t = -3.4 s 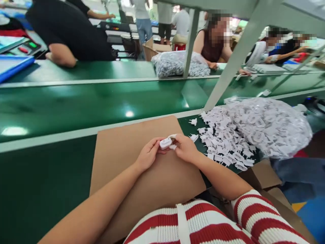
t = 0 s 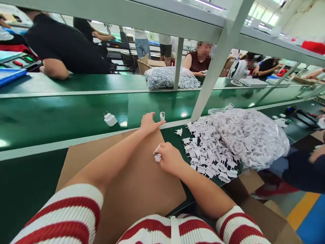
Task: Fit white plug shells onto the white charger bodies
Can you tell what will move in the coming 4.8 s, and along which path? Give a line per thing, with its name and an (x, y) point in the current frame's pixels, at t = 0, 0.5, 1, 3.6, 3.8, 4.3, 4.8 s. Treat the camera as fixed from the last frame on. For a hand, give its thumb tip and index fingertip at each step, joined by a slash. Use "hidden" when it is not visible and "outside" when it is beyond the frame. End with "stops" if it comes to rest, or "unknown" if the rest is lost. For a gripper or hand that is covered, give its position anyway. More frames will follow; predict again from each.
white charger body: (162, 117) (153, 133) (152, 162) hidden hidden hidden hidden
white two-pin plug shell: (157, 155) (165, 140) (160, 157) hidden hidden hidden hidden
left hand: (162, 121)/(154, 114) (154, 136)/(155, 132) (151, 166)/(151, 163) unknown
right hand: (161, 157)/(155, 156) (159, 142)/(160, 136) (152, 158)/(146, 154) (181, 161)/(186, 151) (183, 155)/(184, 148) (169, 149)/(167, 145) (170, 147)/(168, 142)

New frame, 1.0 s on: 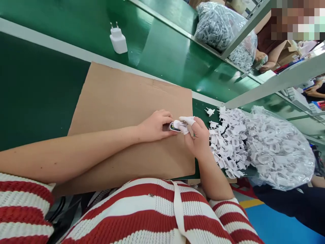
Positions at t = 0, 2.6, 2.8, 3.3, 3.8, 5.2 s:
right hand: (185, 127)/(180, 119) (198, 140)/(205, 134) (203, 136)/(206, 130) (193, 124)/(193, 119) (195, 122)/(195, 116) unknown

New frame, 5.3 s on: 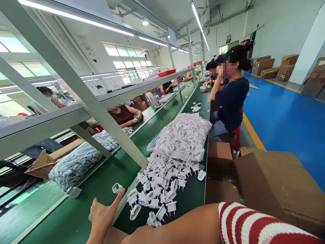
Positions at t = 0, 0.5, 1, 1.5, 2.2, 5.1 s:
white charger body: (117, 188) (108, 200) outside outside outside hidden
white two-pin plug shell: hidden hidden (119, 235) outside outside outside
left hand: (123, 189)/(95, 200) (114, 194)/(105, 197) outside outside outside unknown

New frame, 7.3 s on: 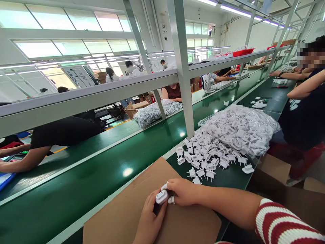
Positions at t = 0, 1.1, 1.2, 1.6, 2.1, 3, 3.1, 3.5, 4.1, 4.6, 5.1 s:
white charger body: (162, 198) (162, 197) (162, 196) (162, 197) (163, 197) (163, 205) (165, 205) (159, 202) (165, 203) (162, 212) (163, 214)
white two-pin plug shell: (161, 195) (157, 189) (157, 189) (157, 190) (157, 191) (167, 198) (169, 199) (158, 191) (158, 196) (155, 207) (157, 207)
left hand: (165, 200)/(164, 191) (160, 197)/(161, 187) (160, 197)/(161, 188) (158, 198)/(162, 188) (154, 193)/(165, 180) (170, 206)/(172, 204) (170, 207)/(172, 205) (159, 199)/(168, 194) (158, 198)/(155, 180) (157, 194)/(164, 197) (149, 195)/(163, 198)
right hand: (170, 203)/(165, 195) (166, 196)/(165, 188) (166, 197)/(166, 189) (166, 198)/(166, 189) (168, 198)/(164, 189) (168, 198)/(161, 195) (168, 197)/(163, 197) (163, 215)/(156, 187) (163, 208)/(161, 208) (161, 213)/(162, 219) (167, 206)/(159, 211)

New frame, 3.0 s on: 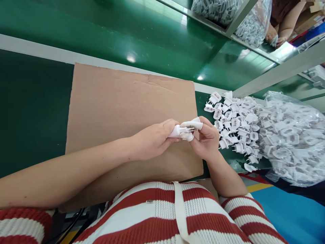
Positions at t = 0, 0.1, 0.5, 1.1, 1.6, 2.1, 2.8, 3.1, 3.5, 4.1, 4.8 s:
white charger body: (175, 132) (174, 133) (182, 130) (187, 135) (173, 145) (167, 151) (183, 146) (186, 143) (184, 144) (181, 144) (179, 146)
white two-pin plug shell: (183, 131) (182, 132) (187, 119) (183, 123) (167, 133) (165, 138) (176, 132) (180, 130) (177, 130) (175, 131) (174, 132)
left hand: (180, 139)/(180, 136) (178, 138)/(178, 137) (183, 130)/(188, 130) (181, 126)/(183, 103) (188, 124)/(183, 130) (182, 118)/(184, 131) (183, 124)/(179, 131) (175, 122)/(186, 128) (175, 124)/(187, 129) (182, 129)/(184, 132) (179, 132)/(181, 121)
right hand: (185, 133)/(182, 125) (185, 132)/(181, 127) (177, 146)/(185, 113) (183, 141)/(173, 134) (179, 145)/(169, 144) (187, 143)/(168, 133) (181, 140)/(171, 143) (192, 132)/(174, 126) (193, 130)/(174, 128) (189, 133)/(171, 125) (178, 147)/(176, 122)

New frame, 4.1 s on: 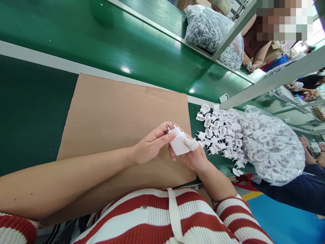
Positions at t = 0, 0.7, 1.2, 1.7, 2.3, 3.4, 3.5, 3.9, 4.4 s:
white charger body: (179, 143) (177, 145) (179, 140) (189, 154) (186, 144) (162, 66) stops
white two-pin plug shell: (174, 133) (173, 134) (173, 130) (188, 142) (182, 135) (161, 57) stops
white charger body: (224, 99) (224, 99) (224, 99) (224, 99) (224, 99) (183, 84) (184, 82) (185, 132) (172, 132)
white two-pin plug shell: hidden hidden hidden hidden hidden (195, 121) (195, 121) (193, 124) (176, 131)
left hand: (178, 133)/(180, 136) (176, 136)/(177, 127) (176, 134)/(182, 129) (177, 139)/(182, 143) (181, 143)/(181, 140) (186, 89)/(179, 80) (183, 85)/(180, 81) (175, 133)/(177, 125) (177, 136)/(174, 132)
right hand: (184, 137)/(168, 130) (174, 150)/(172, 128) (169, 146)/(177, 127) (158, 166)/(173, 137) (164, 156)/(176, 126) (195, 122)/(191, 114) (202, 121)/(195, 115) (195, 124)/(196, 118) (184, 134)/(177, 127)

